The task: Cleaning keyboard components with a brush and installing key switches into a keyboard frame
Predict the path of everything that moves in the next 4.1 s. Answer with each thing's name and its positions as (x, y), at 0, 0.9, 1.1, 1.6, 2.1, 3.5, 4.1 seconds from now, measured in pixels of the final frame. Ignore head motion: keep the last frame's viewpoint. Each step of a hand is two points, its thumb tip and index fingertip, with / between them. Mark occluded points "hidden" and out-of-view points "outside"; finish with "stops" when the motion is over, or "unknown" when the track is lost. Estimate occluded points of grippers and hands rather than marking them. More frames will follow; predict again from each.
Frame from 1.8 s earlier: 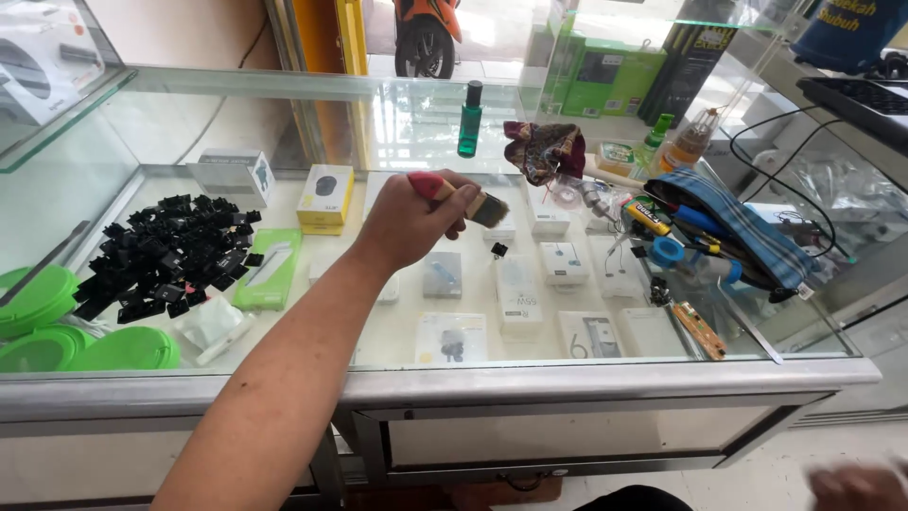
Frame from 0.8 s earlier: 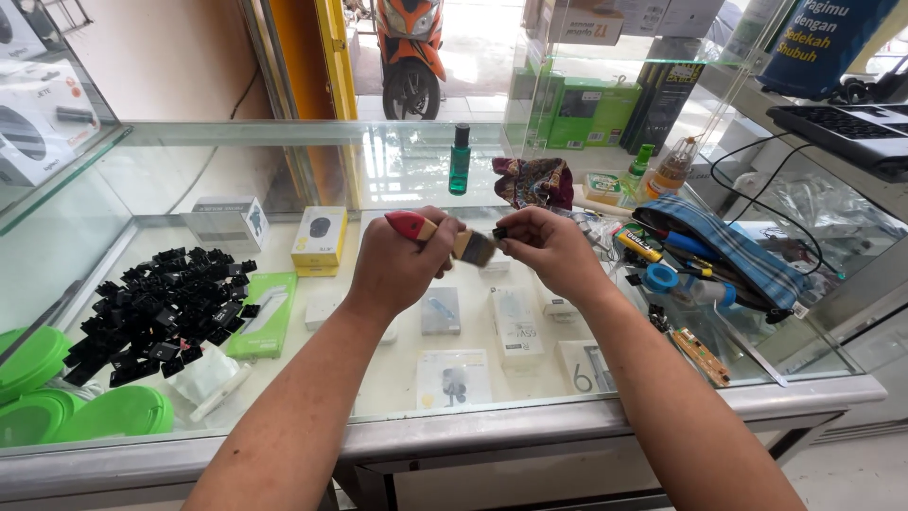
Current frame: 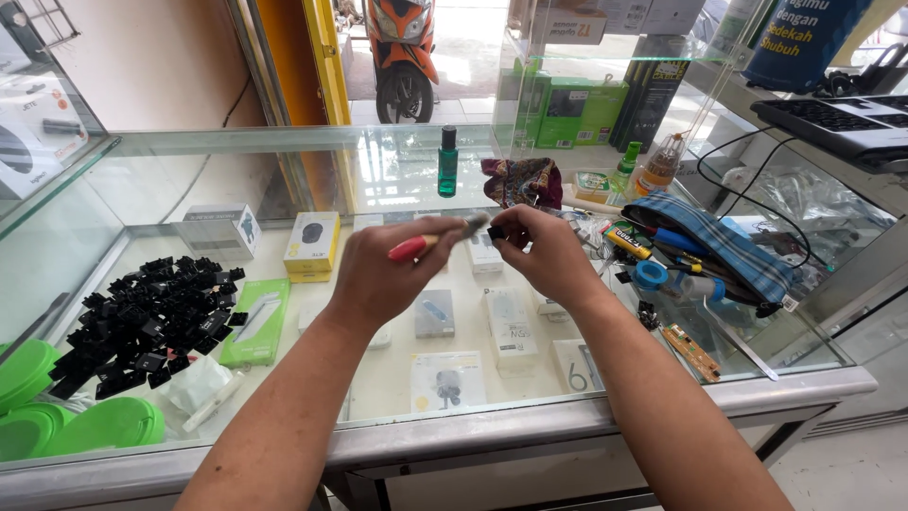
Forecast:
left hand: (458, 243)/(465, 232) (455, 250)/(463, 236) (456, 252)/(464, 237) (454, 245)/(463, 231) (451, 245)/(460, 229) (438, 231)/(449, 214) (440, 237)/(454, 217)

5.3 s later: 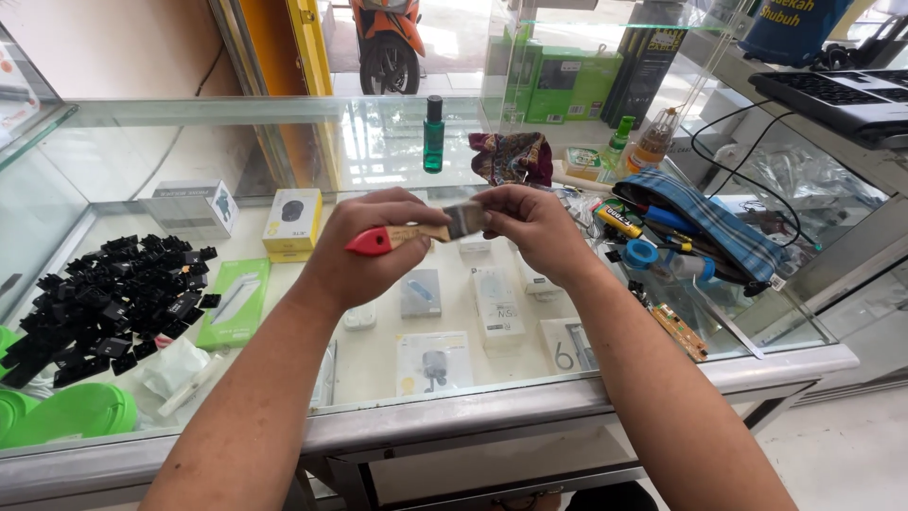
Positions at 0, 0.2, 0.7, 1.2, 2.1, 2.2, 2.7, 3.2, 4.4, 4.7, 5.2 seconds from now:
paintbrush with red-tipped wooden handle: (420, 231) (409, 225) (416, 228) (414, 222) (417, 226) (400, 213) (397, 211) (415, 230) (409, 235) (376, 214) (396, 218)
left hand: (417, 230)/(442, 207) (418, 231)/(439, 211) (416, 231)/(438, 206) (416, 224)/(436, 200) (420, 228)/(436, 203) (411, 222)/(429, 198) (407, 220)/(425, 193) (421, 231)/(438, 207) (418, 237)/(438, 215) (400, 207)/(407, 194) (413, 210)/(422, 187)
right hand: (480, 216)/(475, 197) (480, 215)/(475, 197) (481, 215)/(475, 196) (481, 216)/(476, 196) (479, 217)/(476, 197) (481, 218)/(477, 197) (481, 217)/(477, 198) (485, 214)/(474, 194) (484, 216)/(478, 200) (483, 222)/(476, 193) (483, 233)/(483, 156)

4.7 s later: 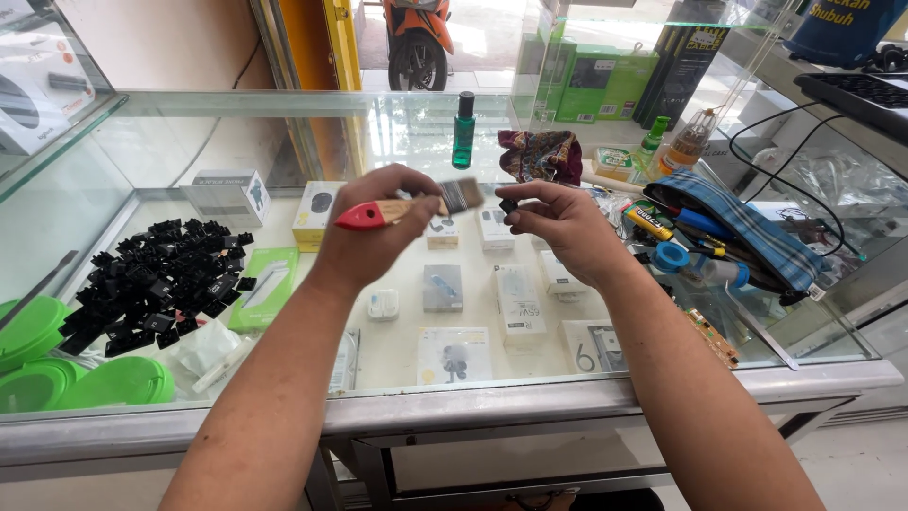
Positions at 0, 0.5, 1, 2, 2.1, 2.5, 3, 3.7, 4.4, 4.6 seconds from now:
paintbrush with red-tipped wooden handle: (409, 207) (428, 212) (437, 217) (478, 247) (476, 238) (435, 213) (429, 227) (417, 223) (381, 205) (356, 198)
small black keycap: (508, 206) (501, 215) (500, 221) (162, 254) hidden hidden hidden hidden hidden hidden
small black keycap: hidden hidden hidden hidden hidden hidden hidden (600, 205) (464, 232) (468, 252)
left hand: (433, 202)/(440, 188) (445, 205)/(454, 182) (453, 222)/(463, 195) (469, 275)/(466, 245) (447, 254)/(443, 230) (434, 227)/(440, 197) (441, 235)/(446, 214) (432, 219)/(441, 199) (397, 198)/(408, 173) (367, 185)/(381, 167)
right hand: (512, 220)/(506, 191) (511, 231)/(514, 154) (515, 234)/(532, 148) (172, 262)/(161, 254) (171, 259)/(151, 249) (434, 180)/(415, 152) (664, 216)/(657, 203) (611, 205)/(604, 195) (468, 234)/(466, 223) (472, 262)/(461, 255)

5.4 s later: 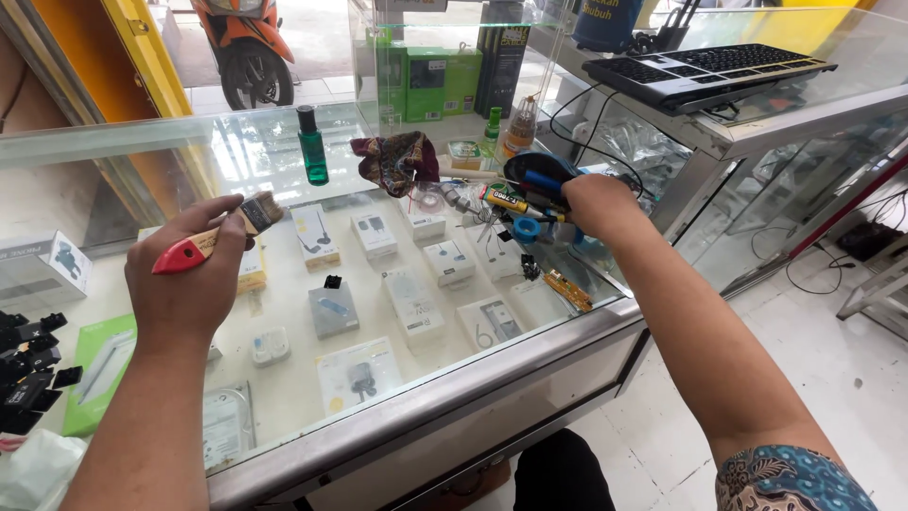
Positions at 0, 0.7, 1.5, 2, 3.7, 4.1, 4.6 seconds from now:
paintbrush with red-tipped wooden handle: (217, 236) (216, 239) (225, 242) (218, 239) (224, 240) (206, 241) (260, 253)
small black keycap: (332, 281) (332, 281) (332, 281) (332, 281) (332, 281) (326, 281) (347, 236)
left hand: (230, 222)/(238, 203) (230, 225)/(240, 205) (238, 228)/(247, 207) (232, 229)/(242, 210) (234, 225)/(238, 207) (241, 230)/(236, 221) (277, 239)/(289, 227)
right hand: (579, 213)/(575, 210) (851, 307)/(831, 292) (629, 304)/(614, 306) (586, 211)/(569, 215) unknown

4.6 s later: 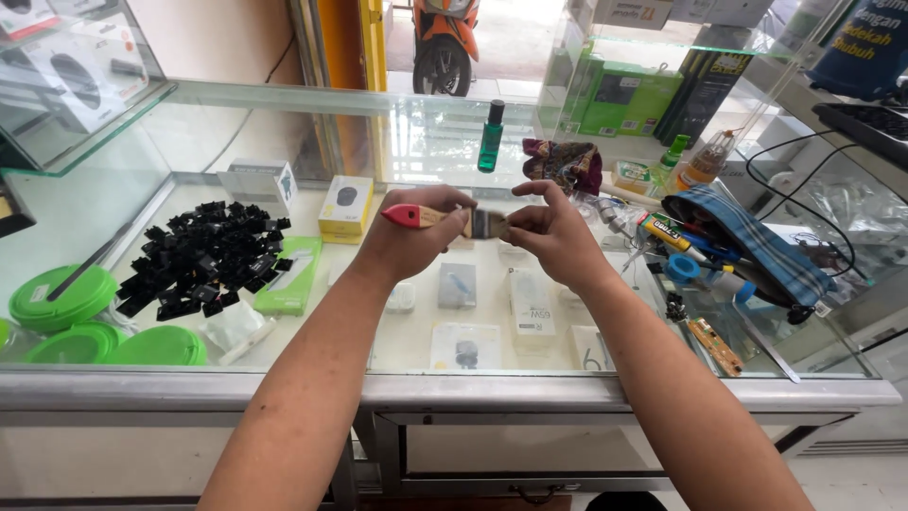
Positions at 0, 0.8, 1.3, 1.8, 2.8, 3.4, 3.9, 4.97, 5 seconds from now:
paintbrush with red-tipped wooden handle: (444, 220) (469, 225) (473, 229) (469, 227) (457, 217) (456, 217) (459, 208) (472, 201) (474, 210)
small black keycap: (506, 227) (527, 204) (523, 207) (537, 203) (524, 202) (517, 210) (524, 210) (269, 228) (261, 241)
left hand: (461, 213)/(473, 205) (488, 219)/(504, 194) (492, 231)/(508, 212) (489, 220)/(503, 193) (479, 209)/(488, 189) (479, 213)/(490, 187) (475, 209)/(484, 184) (484, 217)/(486, 229) (486, 233)/(490, 223)
right hand: (505, 236)/(514, 193) (533, 211)/(525, 192) (528, 216)/(547, 183) (543, 207)/(532, 183) (525, 214)/(527, 190) (530, 210)/(527, 167) (531, 215)/(527, 172) (276, 241)/(257, 241) (270, 244)/(249, 245)

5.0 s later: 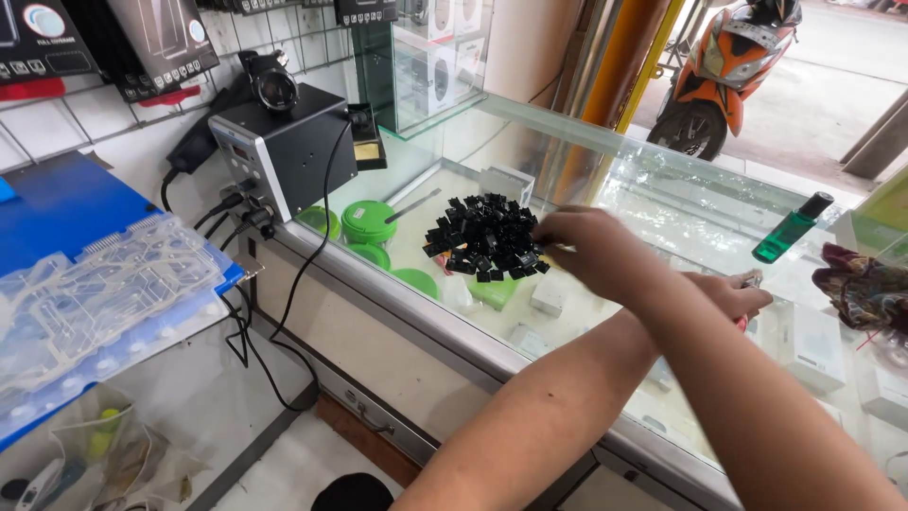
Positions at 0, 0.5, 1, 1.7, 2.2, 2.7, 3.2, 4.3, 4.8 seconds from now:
paintbrush with red-tipped wooden handle: (748, 294) (747, 293) (724, 285) (733, 285) (735, 284) (733, 285) (733, 281) (733, 267) (740, 291)
small black keycap: hidden hidden hidden hidden hidden outside (879, 414) (779, 297) (782, 301)
left hand: (754, 323)/(760, 314) (765, 307)/(756, 289) (744, 292)/(765, 274) (760, 291)/(773, 279) (762, 291)/(774, 279) (761, 291)/(778, 279) (763, 284)/(776, 273) (769, 273)/(786, 258) (767, 288)/(794, 268)
right hand: (555, 247)/(537, 240) (546, 195)/(525, 190) outside outside outside outside (898, 426)/(883, 406) (794, 304)/(787, 287) (786, 301)/(780, 284)

